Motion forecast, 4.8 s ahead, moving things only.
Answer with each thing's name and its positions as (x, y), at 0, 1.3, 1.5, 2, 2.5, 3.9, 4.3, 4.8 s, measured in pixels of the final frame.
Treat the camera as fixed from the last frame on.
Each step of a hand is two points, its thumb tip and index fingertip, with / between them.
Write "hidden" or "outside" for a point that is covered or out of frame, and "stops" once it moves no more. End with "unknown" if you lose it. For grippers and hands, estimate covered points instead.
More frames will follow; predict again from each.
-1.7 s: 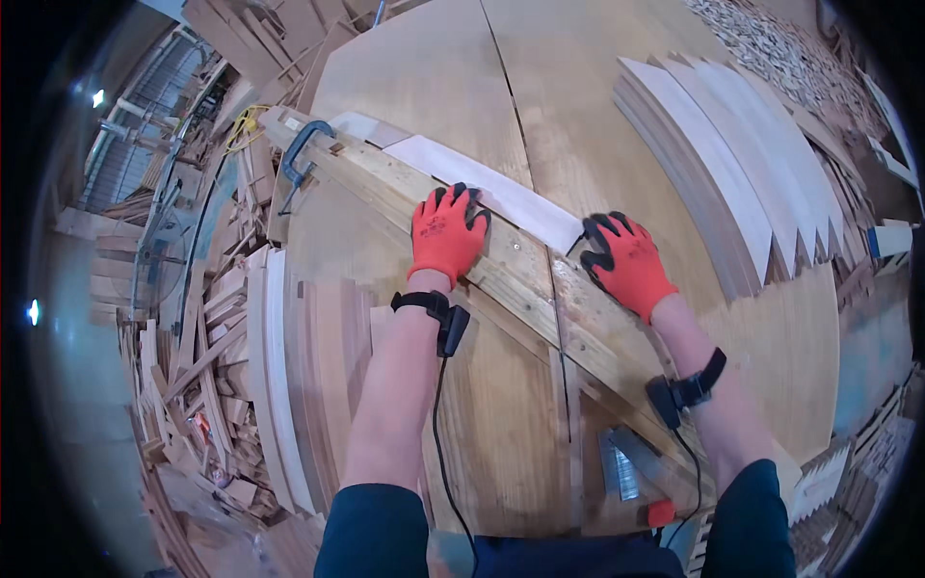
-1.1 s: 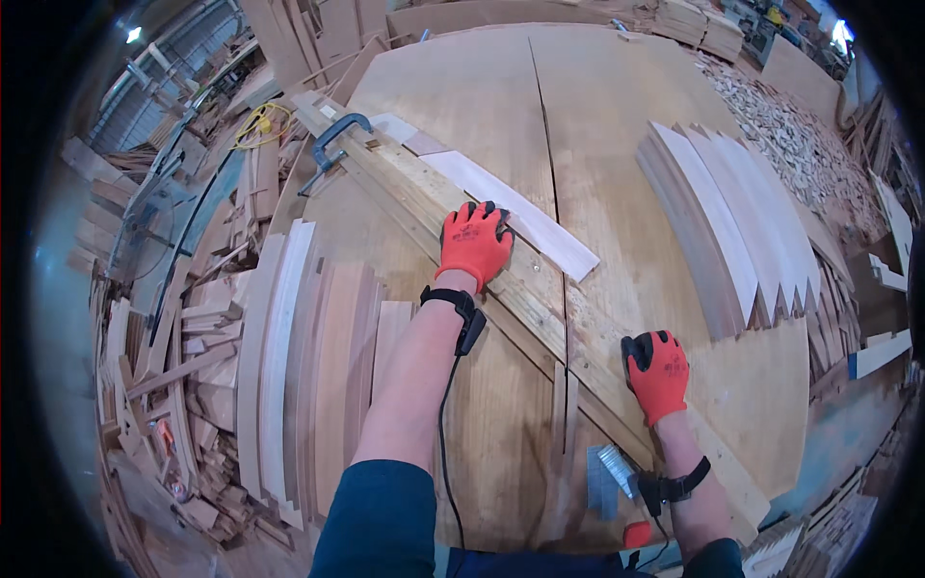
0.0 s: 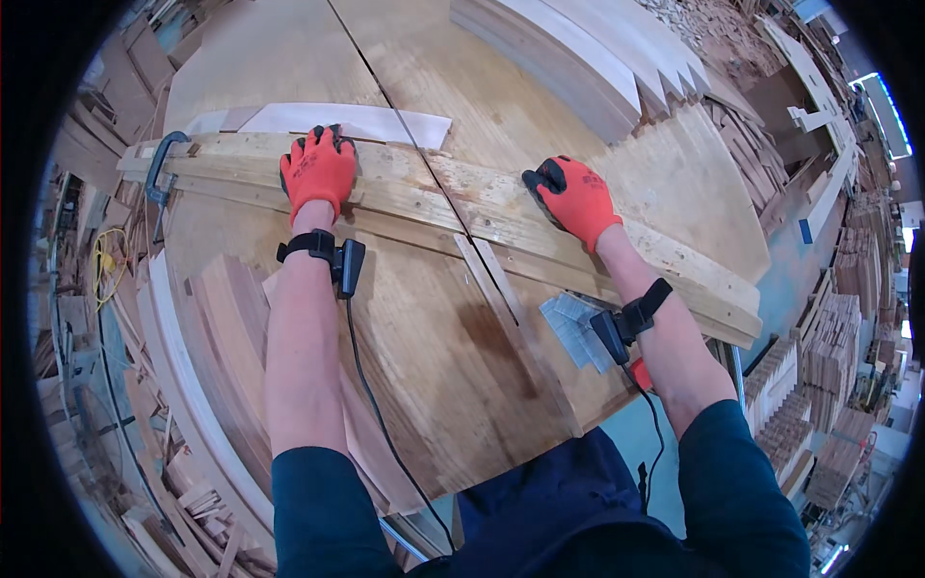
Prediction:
pale wooden plank: (344, 123) (324, 118) (322, 115) (315, 110) (308, 109) outside outside outside
pale wooden plank: (342, 360) (342, 360) (342, 360) (351, 345) (330, 368) (378, 238) (364, 260) (473, 120)
plywood sliding saw table with clamped fence: (441, 195) (399, 98) stops
left hand: (343, 142)/(322, 128) (345, 141)/(326, 130) (343, 140)/(322, 130) (356, 349)/(304, 333) (362, 383)/(327, 360) (402, 273)/(391, 220) (499, 196)/(527, 152) (369, 194)/(331, 170)
right hand: (534, 184)/(545, 179) (437, 137)/(453, 113) (444, 156)/(447, 137) (376, 125)/(378, 88) (374, 125)/(370, 95) (669, 37)/(662, 18) (597, 139)/(571, 75) (574, 122)/(566, 97)

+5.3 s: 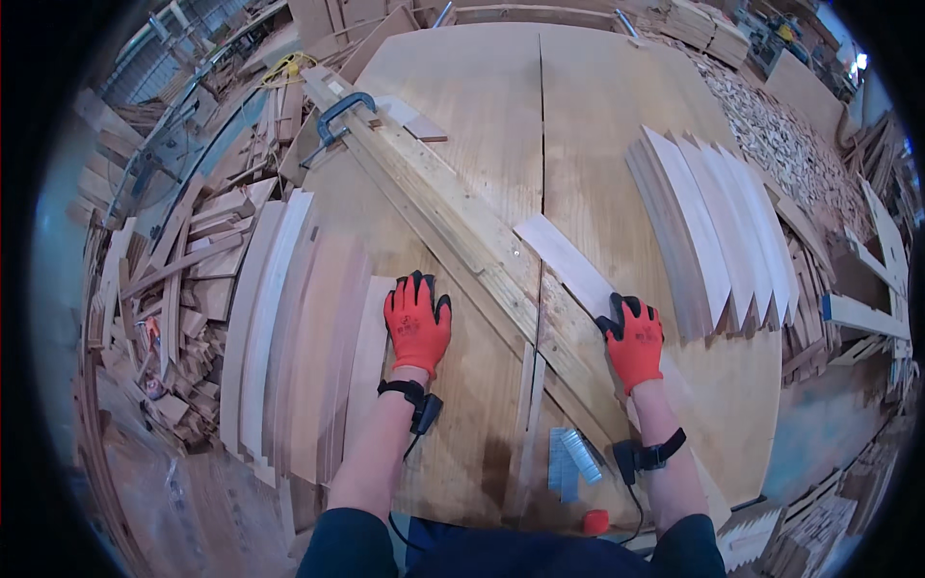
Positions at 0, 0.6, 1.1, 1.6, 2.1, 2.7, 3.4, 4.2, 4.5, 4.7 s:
pale wooden plank: (596, 292) (596, 286) (601, 296) (600, 302) (604, 306) (606, 316) (614, 277) (641, 299) (641, 305) (641, 315)
small wood offcut: hidden hidden hidden hidden (529, 246) (529, 246) (529, 246) (548, 248) (590, 367) hidden
left hand: (443, 305)/(422, 279) (448, 292)/(427, 268) (455, 290)/(436, 268) (452, 297)/(435, 274) (457, 303)/(443, 281) (456, 313)/(440, 290) (454, 322)/(437, 296) (556, 269)/(534, 241) (557, 407)/(570, 368) (708, 347)/(735, 291)
right hand: (606, 330)/(620, 301) (609, 324)/(625, 300) (593, 328)/(623, 301) (592, 325)/(621, 302) (595, 323)/(623, 302) (588, 334)/(622, 310) (615, 313)/(636, 297) (642, 394)/(666, 367) stops

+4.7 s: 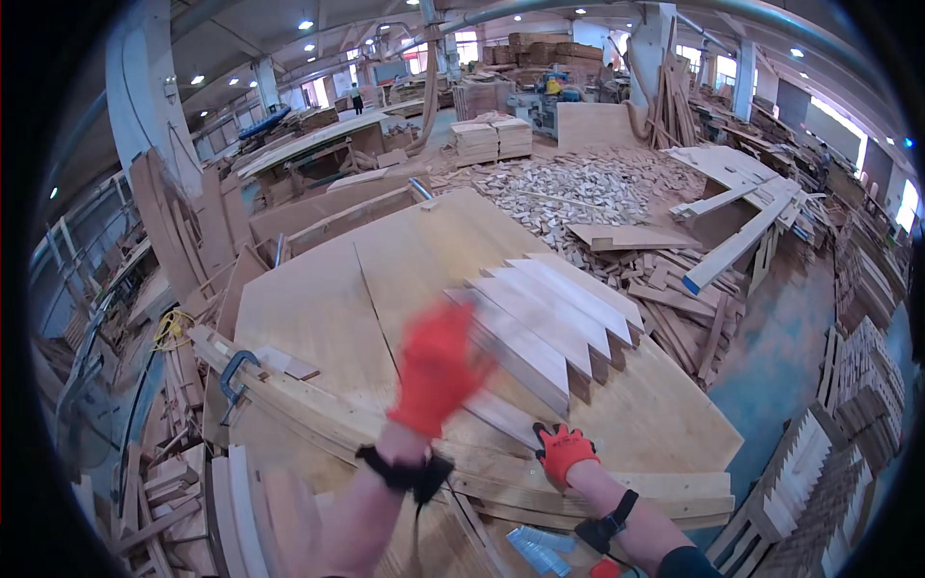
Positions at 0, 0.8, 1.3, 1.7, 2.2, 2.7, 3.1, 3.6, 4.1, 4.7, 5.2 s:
pale wooden plank: (491, 410) (409, 398) (363, 403) (373, 405) (375, 403) (377, 401) (370, 398) (373, 399) (373, 379) (374, 389) (378, 398)
plywood sliding saw table with clamped fence: (405, 397) (405, 397) (405, 397) (408, 398) (410, 393) (414, 402) (415, 413) (417, 405) (410, 381) (408, 387) (413, 400)
left hand: (499, 398)/(490, 359) (400, 441)/(385, 428) (391, 427)/(379, 411) (387, 430)/(375, 414) (383, 425)/(373, 410) (384, 419)/(374, 406) (381, 405)/(371, 393) (386, 407)/(377, 393) (387, 391)/(377, 379) (390, 403)/(378, 391) (387, 411)/(377, 401)
right hand: (540, 459)/(542, 429) (479, 429)/(475, 405) (437, 432)/(429, 416) (449, 416)/(459, 409) (452, 427)/(460, 426) (494, 447)/(490, 432) (483, 422)/(478, 419) (492, 418)/(486, 413) (482, 400)/(480, 396) (484, 417)/(482, 413) (483, 433)/(482, 423)

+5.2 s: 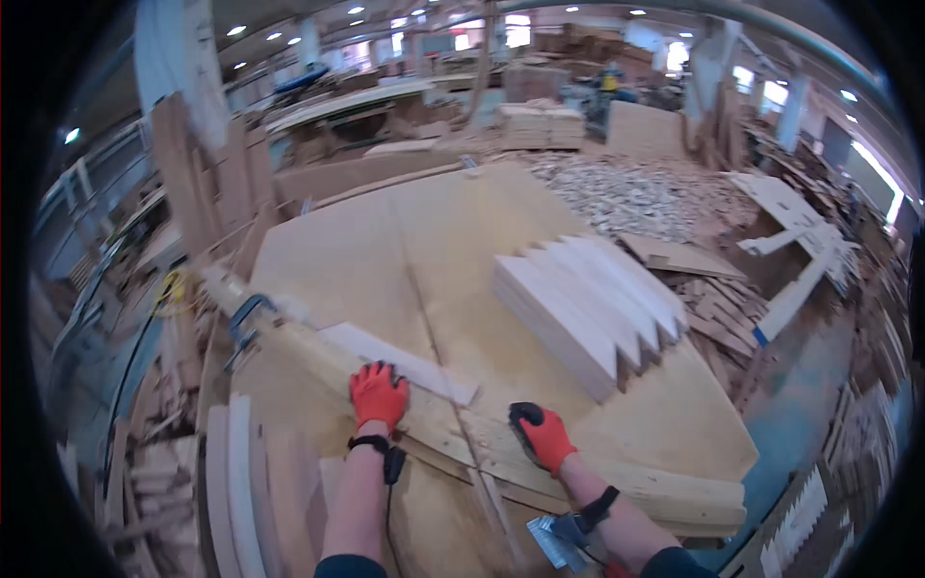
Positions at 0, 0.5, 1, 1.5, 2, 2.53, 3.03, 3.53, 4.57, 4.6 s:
pale wooden plank: (399, 360) (397, 354) (408, 349) (387, 352) (423, 356) (643, 251) (624, 283) (637, 266) stops
pale wooden plank: (331, 491) (331, 491) (331, 491) (331, 491) (331, 491) (343, 484) (343, 492) (328, 495) (525, 406) (527, 406)
plywood sliding saw table with clamped fence: (441, 368) (444, 363) (444, 363) (444, 363) (444, 363) (444, 363) (444, 363) (444, 363) (460, 394) (462, 393)
left hand: (404, 381)/(392, 369) (406, 382)/(391, 367) (403, 375)/(390, 363) (403, 377)/(392, 368) (404, 382)/(392, 371) (358, 512)/(332, 484) (354, 535)/(333, 513) (331, 526)/(310, 495) (397, 477)/(365, 458) (397, 477)/(365, 457)
right hand: (519, 419)/(518, 408) (465, 399)/(481, 376) (511, 265)/(501, 264) (424, 378)/(423, 350) (466, 393)/(465, 363) (674, 289)/(673, 270) (666, 315)/(665, 299) (577, 414)/(566, 386) (533, 423)/(534, 390) (533, 423)/(535, 390)

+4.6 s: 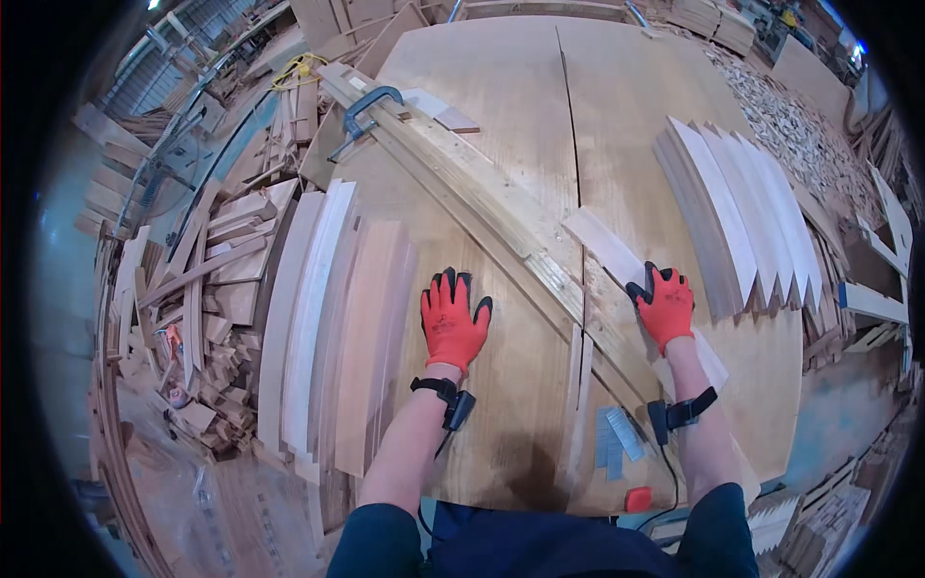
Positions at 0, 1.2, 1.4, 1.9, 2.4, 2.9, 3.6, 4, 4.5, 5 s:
pale wooden plank: (643, 283) (625, 227) (624, 225) (599, 208) (595, 209) (587, 209) (567, 221) (571, 259) (586, 292) (578, 275)
small wood offcut: hidden hidden hidden (509, 137) (509, 137) (509, 137) (509, 137) (501, 201) hidden hidden
plywood sliding saw table with clamped fence: (581, 238) (568, 175) (565, 173) (533, 148) (531, 140) (527, 136) (515, 207) stops
left hand: (484, 306)/(457, 276) (478, 244)/(457, 217) (474, 239)/(455, 212) (455, 215)/(442, 194) (457, 213)/(443, 193) (452, 215)/(437, 195) (418, 274)/(405, 249) (511, 222)/(493, 193) (446, 378)/(489, 372) (482, 250)/(489, 191)
right hand: (636, 299)/(651, 267) (623, 240)/(642, 219) (625, 241)/(645, 218) (592, 218)/(613, 205) (578, 211)/(599, 197) (567, 210)/(591, 197) (567, 261)/(588, 244) (578, 350)/(623, 329) (573, 387)/(622, 370) (569, 357)/(615, 340)

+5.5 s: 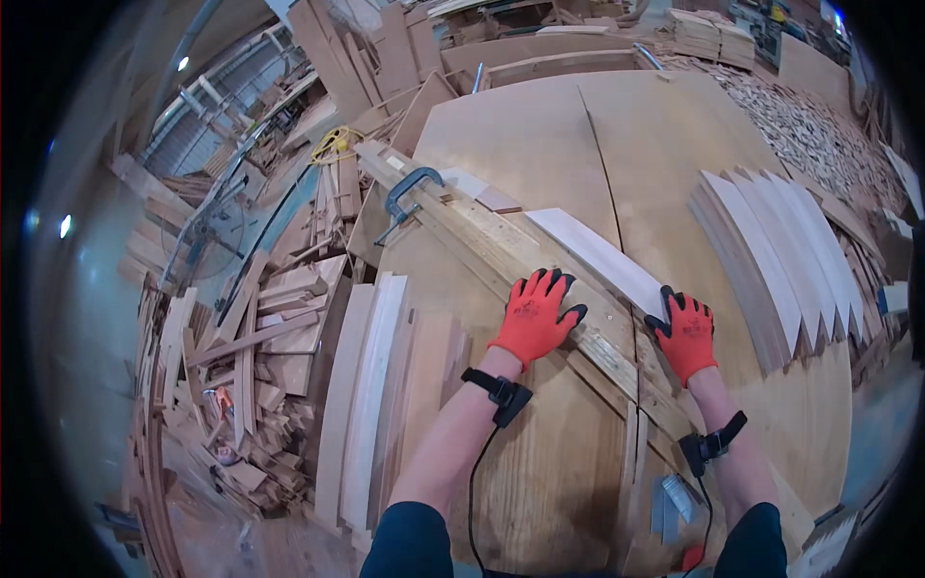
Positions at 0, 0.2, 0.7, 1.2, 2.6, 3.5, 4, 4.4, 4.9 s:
pale wooden plank: (610, 263) (574, 258) (576, 260) (572, 253) (561, 271) (556, 282) (562, 325) (553, 364) (547, 392)
small wood offcut: hidden hidden hidden hidden (609, 350) (609, 350) (609, 350) (616, 412) hidden
plywood sliding saw table with clamped fence: (626, 282) (626, 282) (626, 282) (617, 279) (588, 317) (589, 319) (608, 366) (601, 429) (601, 429)
left hand: (576, 311)/(565, 279) (582, 294)/(573, 265) (570, 283)/(559, 262) (562, 273)/(555, 255) (558, 290)/(554, 268) (554, 310)/(548, 288) (553, 350)/(544, 324) (550, 400)/(541, 373) (557, 426)/(546, 399)
right hand: (655, 332)/(667, 298) (641, 322)/(639, 297) (658, 309)/(663, 298) (659, 331)/(661, 317) (643, 380)/(644, 369) (634, 396)/(643, 382) (631, 436)/(641, 426) (606, 434)/(632, 426) (663, 414)/(659, 398)

